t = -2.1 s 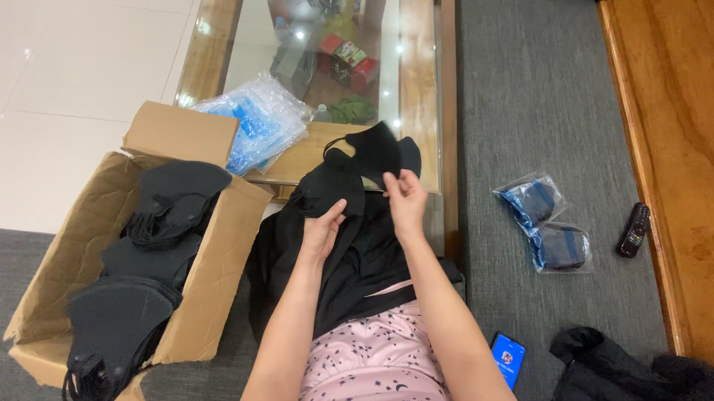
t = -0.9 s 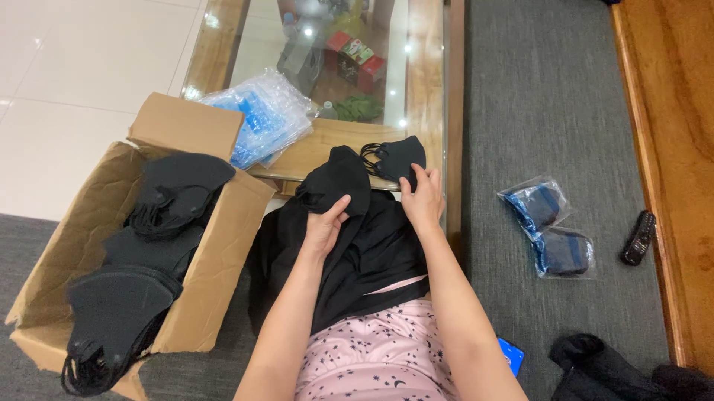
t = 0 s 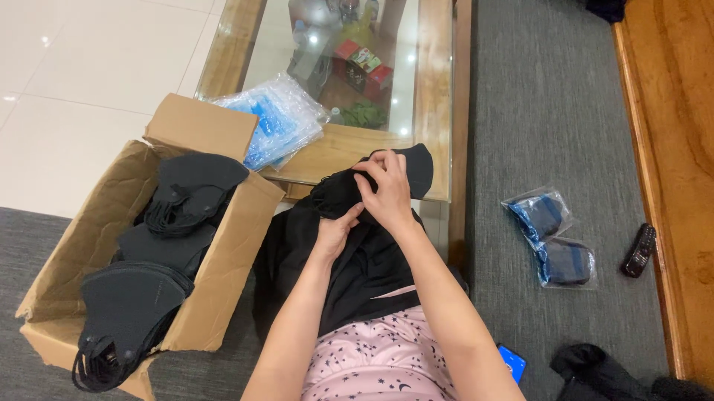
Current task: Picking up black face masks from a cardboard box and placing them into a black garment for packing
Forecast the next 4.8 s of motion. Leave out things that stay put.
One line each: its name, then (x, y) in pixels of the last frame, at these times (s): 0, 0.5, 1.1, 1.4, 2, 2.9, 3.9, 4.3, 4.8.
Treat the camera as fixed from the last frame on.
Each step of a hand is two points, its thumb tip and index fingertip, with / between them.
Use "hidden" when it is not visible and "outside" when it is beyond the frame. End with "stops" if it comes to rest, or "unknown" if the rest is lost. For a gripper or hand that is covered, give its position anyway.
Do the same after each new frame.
black face mask: hidden (343, 188) (409, 164) (409, 166) (411, 165) (411, 165) hidden hidden hidden
black face mask: hidden hidden hidden hidden hidden (347, 189) (416, 164) stops
left hand: (369, 204)/(359, 199) (364, 210)/(348, 190) (356, 207)/(342, 190) (358, 208)/(343, 188) (362, 206)/(345, 189) (364, 208)/(348, 189) stops
right hand: (356, 173)/(355, 169) (371, 196)/(371, 189) (423, 178)/(424, 178) (420, 182)/(438, 174) (385, 174)/(393, 155) (371, 195)/(370, 189) (407, 184)/(412, 168) (404, 185)/(411, 168) (382, 174)/(382, 155)

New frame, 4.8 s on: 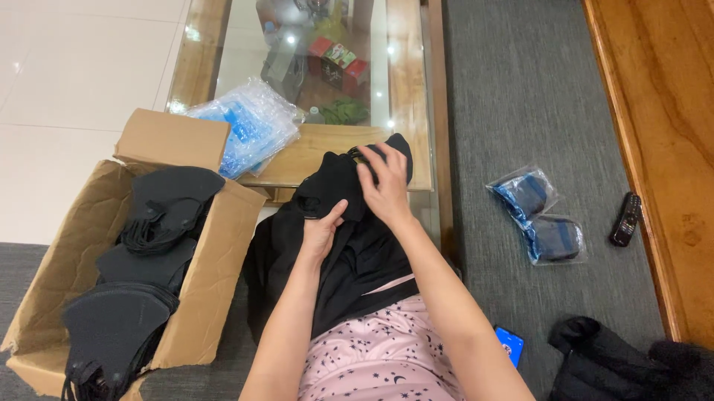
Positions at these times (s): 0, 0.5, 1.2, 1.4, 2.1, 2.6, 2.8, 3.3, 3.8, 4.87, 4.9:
black face mask: hidden hidden (325, 186) (332, 183) (389, 158) (386, 157) (385, 159) (392, 155) stops
right hand: (360, 167)/(359, 148) (338, 168)/(339, 160) (351, 192)/(350, 188) (358, 186)/(359, 181) (407, 171)/(416, 168) (397, 172)/(411, 160) (397, 174)/(411, 162) (351, 163)/(351, 149) (339, 165)/(338, 153) (354, 191)/(354, 186) (355, 190)/(355, 186)

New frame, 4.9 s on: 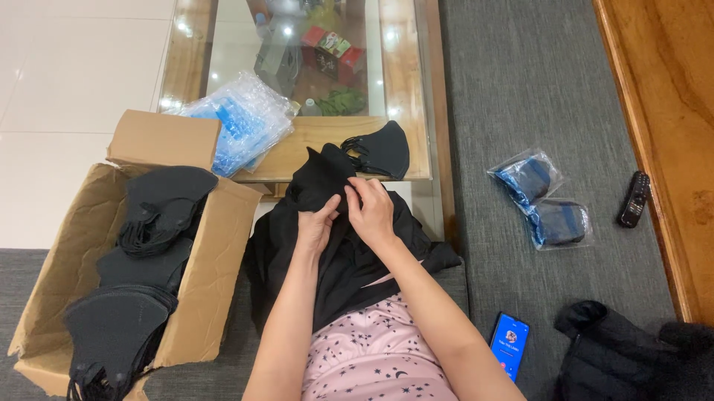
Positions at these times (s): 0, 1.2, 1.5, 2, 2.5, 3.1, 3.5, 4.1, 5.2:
black face mask: (320, 177) (384, 143) (374, 154) (374, 154) (374, 154) (374, 154) (374, 154) (374, 154) hidden
black face mask: hidden hidden hidden hidden hidden hidden hidden (309, 190) (373, 154)
left hand: (339, 197)/(326, 187) (330, 198)/(318, 183) (332, 197)/(318, 180) (331, 196)/(314, 178) (328, 193)/(312, 177) (335, 201)/(318, 184) (338, 204)/(322, 188) (328, 199)/(316, 185) (327, 199)/(313, 183)
right hand: (348, 187)/(349, 182) (378, 167)/(384, 146) (373, 169)/(379, 148) (370, 170)/(377, 148) (368, 172)/(375, 149) (327, 170)/(331, 144) (316, 176)/(319, 167) (332, 201)/(333, 195) (396, 164)/(405, 157)

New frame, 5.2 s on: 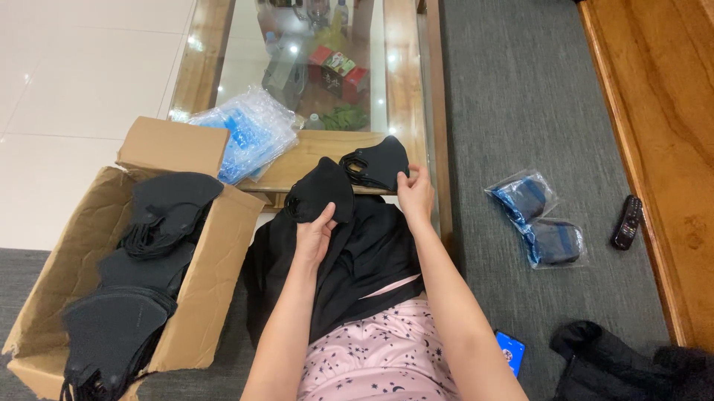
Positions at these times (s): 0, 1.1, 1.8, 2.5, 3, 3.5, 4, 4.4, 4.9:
black face mask: hidden hidden hidden hidden (323, 191) (379, 155) stops
right hand: (402, 174)/(411, 168) (393, 177)/(403, 163) (360, 169)/(355, 159) (342, 183)/(343, 179) (350, 192)/(348, 187) (394, 167)/(394, 165) (402, 169)/(408, 165) (391, 176)/(398, 163) (388, 176)/(396, 163)

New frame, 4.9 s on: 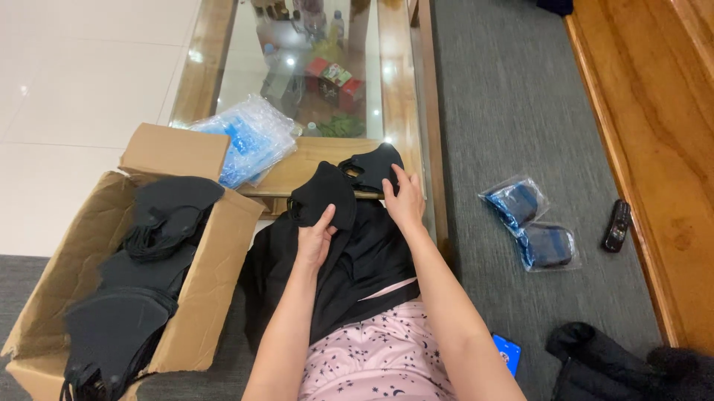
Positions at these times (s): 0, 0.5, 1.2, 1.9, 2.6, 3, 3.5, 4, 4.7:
black face mask: hidden hidden (319, 191) (336, 174) (378, 163) stops
right hand: (386, 180)/(394, 167) (340, 172)/(337, 158) (340, 206)/(341, 196) (365, 179)/(365, 172) (396, 175)/(408, 166) (375, 183)/(381, 163) (374, 181)/(379, 164) (375, 171)/(378, 158) (330, 178)/(332, 173)

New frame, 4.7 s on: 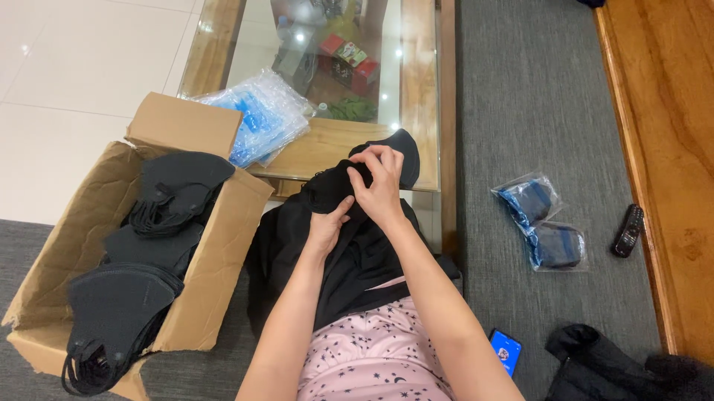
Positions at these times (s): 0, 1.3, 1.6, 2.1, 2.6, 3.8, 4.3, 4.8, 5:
black face mask: hidden (398, 150) (402, 153) (426, 158) stops
black face mask: hidden hidden hidden hidden hidden hidden (342, 187) (338, 197) (371, 154)
right hand: (348, 167)/(351, 162) (410, 167)/(408, 163) (410, 170)/(420, 163) (394, 174)/(400, 160) (395, 175)/(399, 163) (348, 182)/(355, 174) (364, 202)/(364, 195) (371, 190)/(366, 186) (392, 172)/(393, 167)

